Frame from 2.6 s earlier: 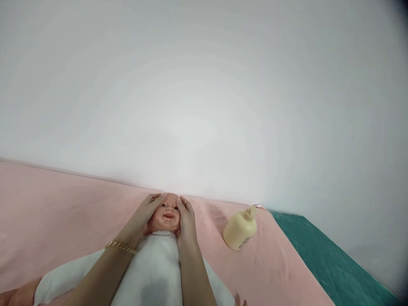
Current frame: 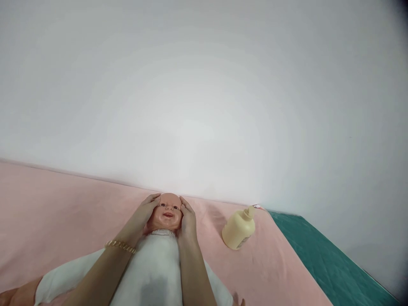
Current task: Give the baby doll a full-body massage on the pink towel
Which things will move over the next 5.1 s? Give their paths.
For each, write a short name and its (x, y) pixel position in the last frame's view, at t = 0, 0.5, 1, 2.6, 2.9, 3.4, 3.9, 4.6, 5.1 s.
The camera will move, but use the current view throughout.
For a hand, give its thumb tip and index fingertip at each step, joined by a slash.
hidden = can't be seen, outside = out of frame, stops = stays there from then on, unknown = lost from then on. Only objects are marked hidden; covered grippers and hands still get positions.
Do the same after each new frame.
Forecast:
baby doll in white outfit: (156, 268) (151, 277) (155, 275) (152, 282) stops
right hand: (179, 204)/(179, 197) (182, 204)/(177, 202) (171, 229)/(184, 208) (168, 227)/(183, 206) (170, 226)/(183, 206) (180, 219)/(183, 207) (174, 220)/(182, 206) (171, 224)/(183, 207) (181, 218)/(183, 206)

